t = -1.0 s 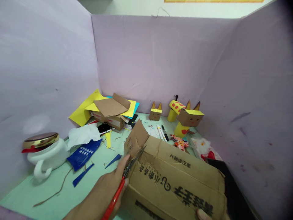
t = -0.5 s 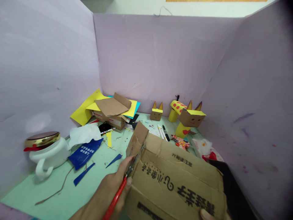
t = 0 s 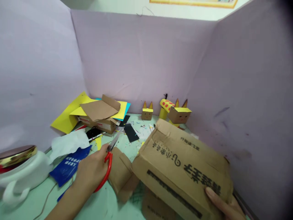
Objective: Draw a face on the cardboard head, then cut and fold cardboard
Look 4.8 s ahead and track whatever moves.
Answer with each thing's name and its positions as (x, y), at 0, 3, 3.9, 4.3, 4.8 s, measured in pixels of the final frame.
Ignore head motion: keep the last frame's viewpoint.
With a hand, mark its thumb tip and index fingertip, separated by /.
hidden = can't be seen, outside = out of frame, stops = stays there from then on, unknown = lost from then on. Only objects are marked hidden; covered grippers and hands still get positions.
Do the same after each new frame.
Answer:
red and yellow scissors: (108, 156) (104, 146) stops
plain cardboard offcut: (122, 174) (122, 174) (119, 157) (117, 150) (118, 151)
creased cardboard piece with shipping symbols: (158, 208) (161, 176) (162, 176) (157, 171) (155, 185)
left hand: (109, 155)/(109, 148) (104, 120)/(105, 109) unknown

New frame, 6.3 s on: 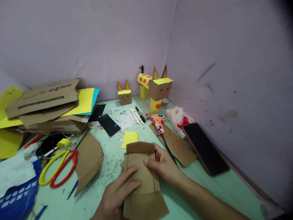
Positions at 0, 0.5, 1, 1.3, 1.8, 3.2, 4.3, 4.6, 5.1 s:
creased cardboard piece with shipping symbols: (143, 179) (133, 160) (132, 163) (133, 155) (132, 162) (133, 173) (138, 153) (143, 159) (143, 166)
left hand: (137, 202)/(140, 184) (115, 162)/(116, 147) (123, 170)/(120, 152) (116, 171)/(121, 153) (123, 166)/(113, 144) (134, 204)/(118, 145) (129, 176)/(119, 148) (119, 167)/(123, 151) (141, 190)/(144, 174)
right hand: (143, 161)/(143, 150) (145, 167)/(146, 155) (138, 190)/(147, 160) (138, 166)/(144, 137) (143, 152)/(144, 137) (143, 201)/(138, 142) (152, 141)/(145, 139) (156, 137)/(151, 133) (153, 138)/(145, 139)

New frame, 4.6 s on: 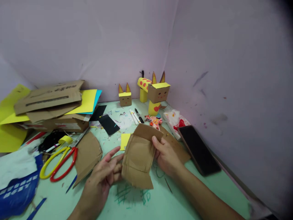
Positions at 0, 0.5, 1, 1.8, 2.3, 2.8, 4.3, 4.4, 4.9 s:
red and yellow scissors: (64, 157) (64, 157) (64, 157) (71, 154) (61, 149) (59, 162) hidden (102, 171) (121, 174)
creased cardboard piece with shipping symbols: (140, 156) (139, 163) (136, 155) (140, 154) (142, 148) (151, 138) (151, 144) (152, 143) (157, 144)
left hand: (117, 162)/(121, 148) (136, 182)/(139, 170) (135, 173)/(135, 164) (63, 165)/(68, 153) (58, 158)/(53, 144) (81, 155)/(77, 165) unknown
right hand: (152, 136)/(148, 133) (150, 138)/(142, 138) (147, 142)/(134, 150) (147, 144)/(142, 142) (149, 140)/(144, 138) (155, 140)/(150, 132) (156, 142)/(154, 129) (157, 142)/(155, 126) (159, 151)/(154, 129)

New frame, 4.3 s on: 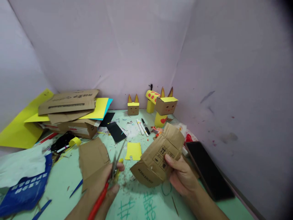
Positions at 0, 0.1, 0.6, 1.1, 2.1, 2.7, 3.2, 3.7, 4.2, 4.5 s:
red and yellow scissors: hidden (110, 178) (126, 185) (126, 185) hidden (129, 184) (130, 183) (130, 184) (119, 175) (114, 172)
creased cardboard piece with shipping symbols: (159, 156) (160, 155) (166, 157) (164, 157) (160, 160) (160, 160) (159, 162) (157, 163) (151, 165) (165, 151)
right hand: (165, 154)/(162, 140) (166, 154)/(163, 138) (169, 164)/(163, 141) (166, 167)/(159, 143) (157, 177)/(150, 151) (155, 174)/(150, 150) (149, 180)/(146, 154) (149, 180)/(148, 151) (150, 177)/(143, 152) (166, 153)/(164, 139)

